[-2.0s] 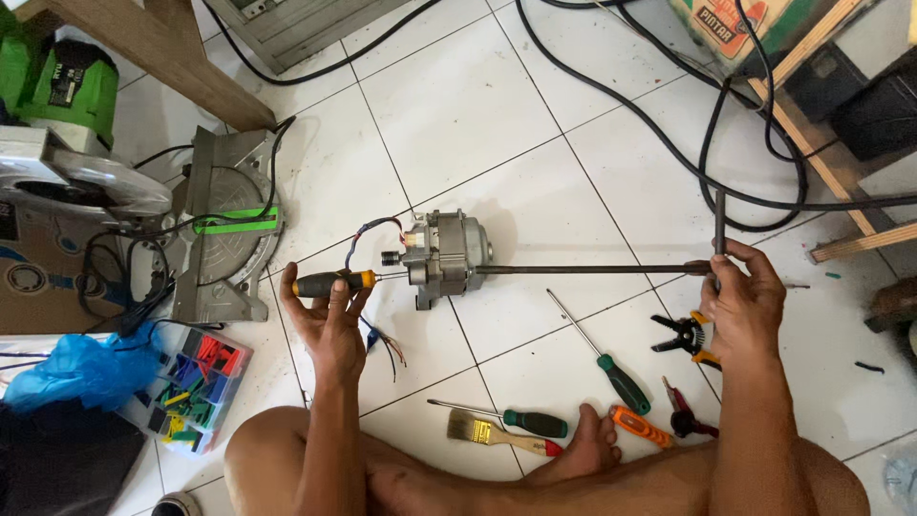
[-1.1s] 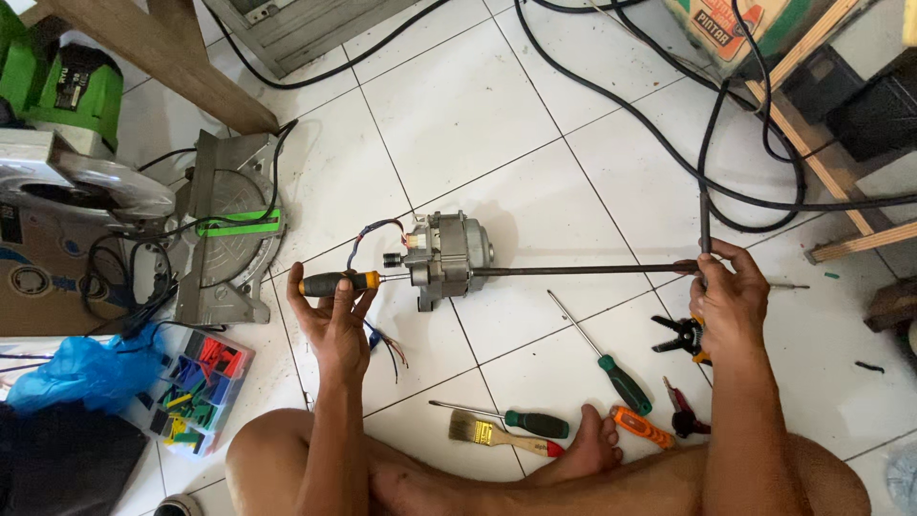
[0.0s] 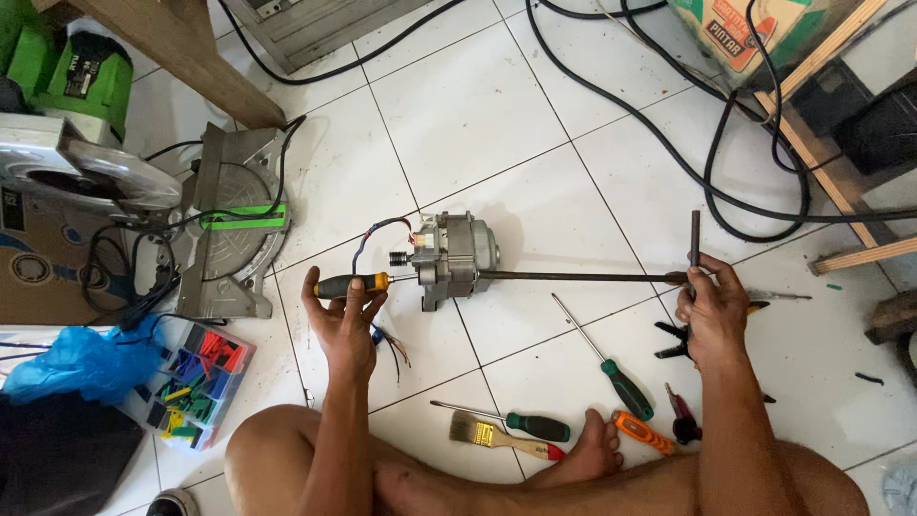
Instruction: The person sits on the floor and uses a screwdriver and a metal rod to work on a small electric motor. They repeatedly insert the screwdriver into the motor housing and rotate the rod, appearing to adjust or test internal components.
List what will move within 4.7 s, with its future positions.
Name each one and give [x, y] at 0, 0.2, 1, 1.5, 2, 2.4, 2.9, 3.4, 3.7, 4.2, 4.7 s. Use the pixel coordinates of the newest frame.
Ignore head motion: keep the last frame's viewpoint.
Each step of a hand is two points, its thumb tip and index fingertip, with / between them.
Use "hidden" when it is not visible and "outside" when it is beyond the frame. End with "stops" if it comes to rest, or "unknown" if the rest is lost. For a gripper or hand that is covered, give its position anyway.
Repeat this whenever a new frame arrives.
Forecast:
left hand: [354, 281]/[317, 270] [353, 284]/[316, 267] [347, 273]/[299, 256] [347, 272]/[297, 254] [345, 277]/[298, 260] [364, 277]/[352, 276] [364, 279]/[348, 270] [363, 268]/[355, 269] [365, 278]/[347, 263] [365, 268]/[357, 272] [375, 274]/[370, 277]
right hand: [692, 269]/[691, 263] [700, 265]/[705, 255] [697, 270]/[698, 246] [696, 269]/[700, 248] [696, 271]/[698, 247] [692, 270]/[695, 248] [698, 273]/[694, 259] [716, 278]/[702, 266] [726, 267]/[718, 268] [711, 285]/[708, 264] [718, 276]/[714, 265]

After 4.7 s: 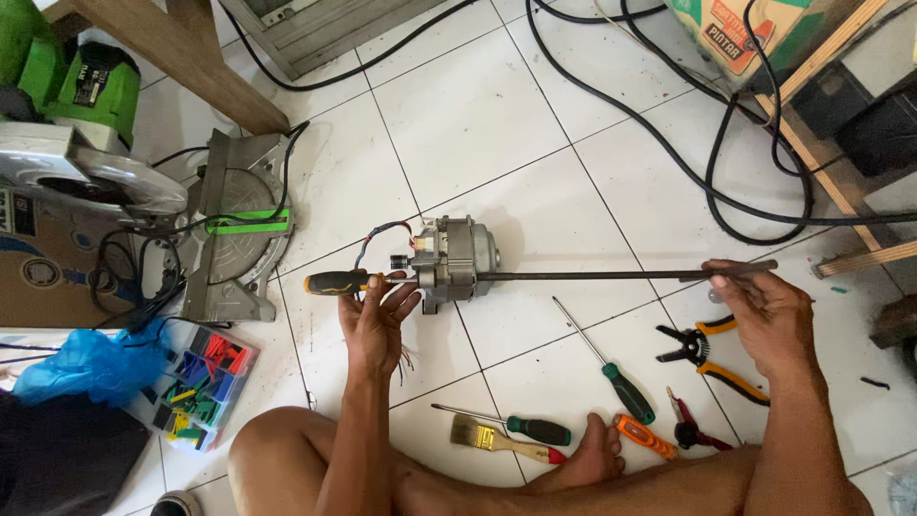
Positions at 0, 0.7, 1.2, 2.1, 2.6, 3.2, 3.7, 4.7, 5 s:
right hand: [719, 279]/[714, 268] [717, 282]/[714, 268] [710, 275]/[704, 261] [708, 270]/[719, 252] [705, 297]/[705, 272] [719, 282]/[717, 266] stops

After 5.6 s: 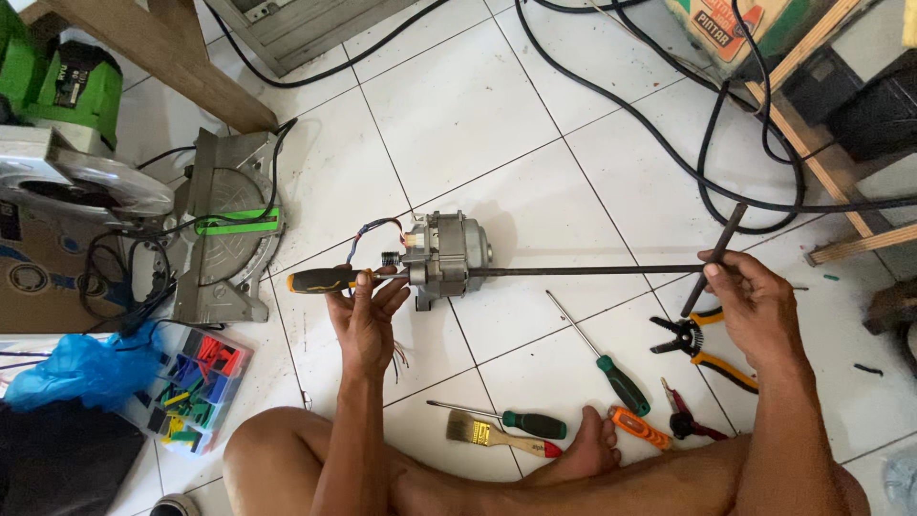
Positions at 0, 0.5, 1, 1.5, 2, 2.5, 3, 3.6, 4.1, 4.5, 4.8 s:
black and yellow screwdriver: [347, 280] [351, 280] [349, 282] [350, 276] [353, 278] [351, 283] [346, 268] [349, 259] [346, 259] stops
metal T-handle wrench rod: [590, 269] [591, 270] [589, 271] [587, 269] [590, 267] [587, 270] [578, 282] [584, 310] [578, 306] stops
left hand: [364, 275]/[360, 277] [364, 275]/[360, 279] [365, 278]/[361, 278] [367, 271]/[363, 273] [370, 275]/[342, 258] [326, 267]/[313, 277] [316, 249]/[302, 258] [323, 242]/[310, 244] stops
right hand: [711, 269]/[704, 256] [711, 270]/[704, 257] [709, 267]/[700, 256] [717, 270]/[702, 250] [710, 266]/[697, 255] [704, 266]/[690, 257] [693, 279]/[687, 271] [690, 346]/[681, 326] [683, 298]/[684, 352] [686, 345]/[683, 306] [683, 346]/[683, 320]

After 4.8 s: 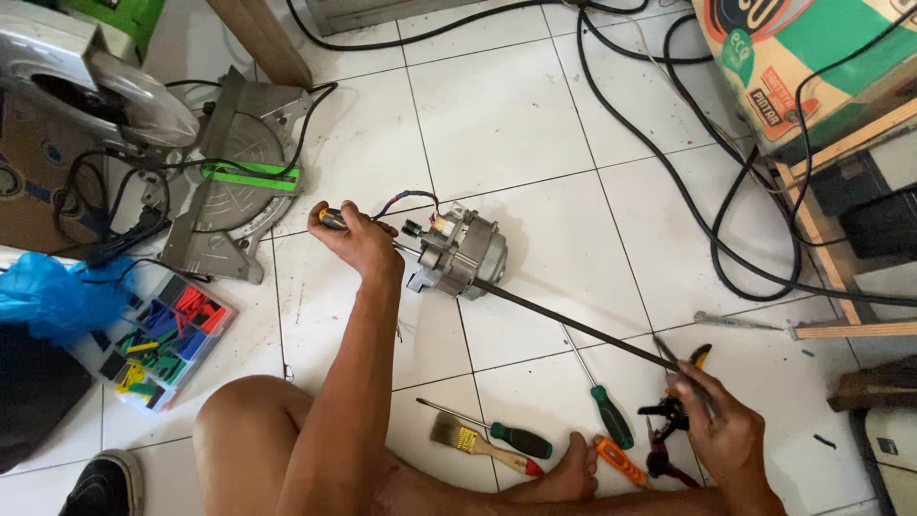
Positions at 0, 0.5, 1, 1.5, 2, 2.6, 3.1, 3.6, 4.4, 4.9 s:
metal T-handle wrench rod: [580, 328] [581, 333] [576, 332] [577, 323] [578, 318] [572, 312] [574, 304] stops
right hand: [681, 389]/[683, 364] [692, 341]/[678, 377] [685, 395]/[677, 355] [667, 384]/[665, 345] [672, 334]/[663, 349] [675, 382]/[688, 335] [686, 357]/[682, 329] [708, 357]/[690, 337] [684, 336]/[705, 318] [700, 378]/[691, 324]

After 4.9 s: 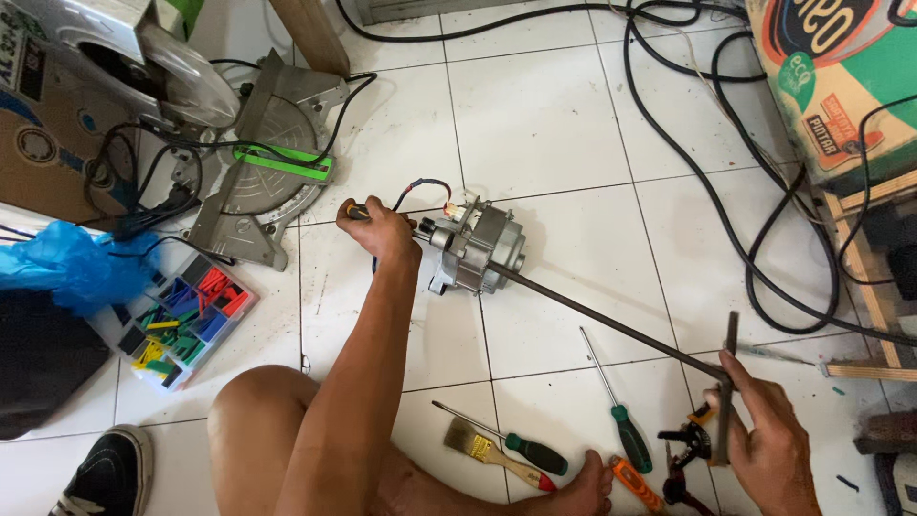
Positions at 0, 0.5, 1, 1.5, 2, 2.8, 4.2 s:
black and yellow screwdriver: [388, 226] [389, 225] [387, 227] [387, 228] [388, 228] [387, 228] [381, 292]
left hand: [371, 204]/[358, 203] [372, 204]/[358, 204] [370, 205]/[357, 204] [371, 205]/[359, 205] [371, 205]/[358, 203] [373, 207]/[359, 206] [396, 219]/[412, 222]
right hand: [730, 409]/[727, 353] [714, 353]/[706, 351] [714, 404]/[720, 351] [724, 366]/[712, 350] [715, 406]/[722, 359] [724, 376]/[718, 368] [701, 370]/[685, 375]

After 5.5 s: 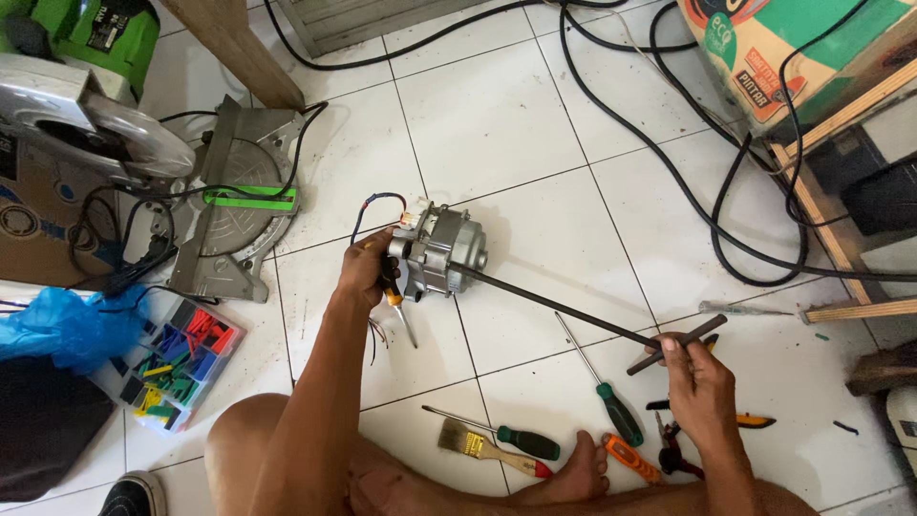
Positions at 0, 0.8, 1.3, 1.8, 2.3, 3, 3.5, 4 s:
black and yellow screwdriver: [393, 294] [404, 300] [393, 317] [403, 336] [388, 327] [388, 299] [396, 280] hidden
metal T-handle wrench rod: [563, 308] [561, 308] [560, 306] [564, 307] [570, 310] [587, 303] [605, 297] [610, 301]
small silver electric motor: [443, 251] [443, 251] [442, 251] [444, 250] [440, 248] [444, 240] [450, 236] [457, 232]
left hand: [393, 229]/[398, 234] [397, 214]/[398, 250] [400, 265]/[384, 247] [474, 301]/[402, 263] [431, 298]/[401, 262] [426, 294]/[405, 258] [435, 285]/[409, 250] [435, 276]/[416, 246]
right hand: [669, 345]/[655, 346] [671, 345]/[656, 346] [677, 339]/[660, 340] [686, 336]/[665, 341] [686, 337]/[664, 344] [718, 332]/[688, 339] [738, 339]/[710, 345] [736, 337]/[708, 346]

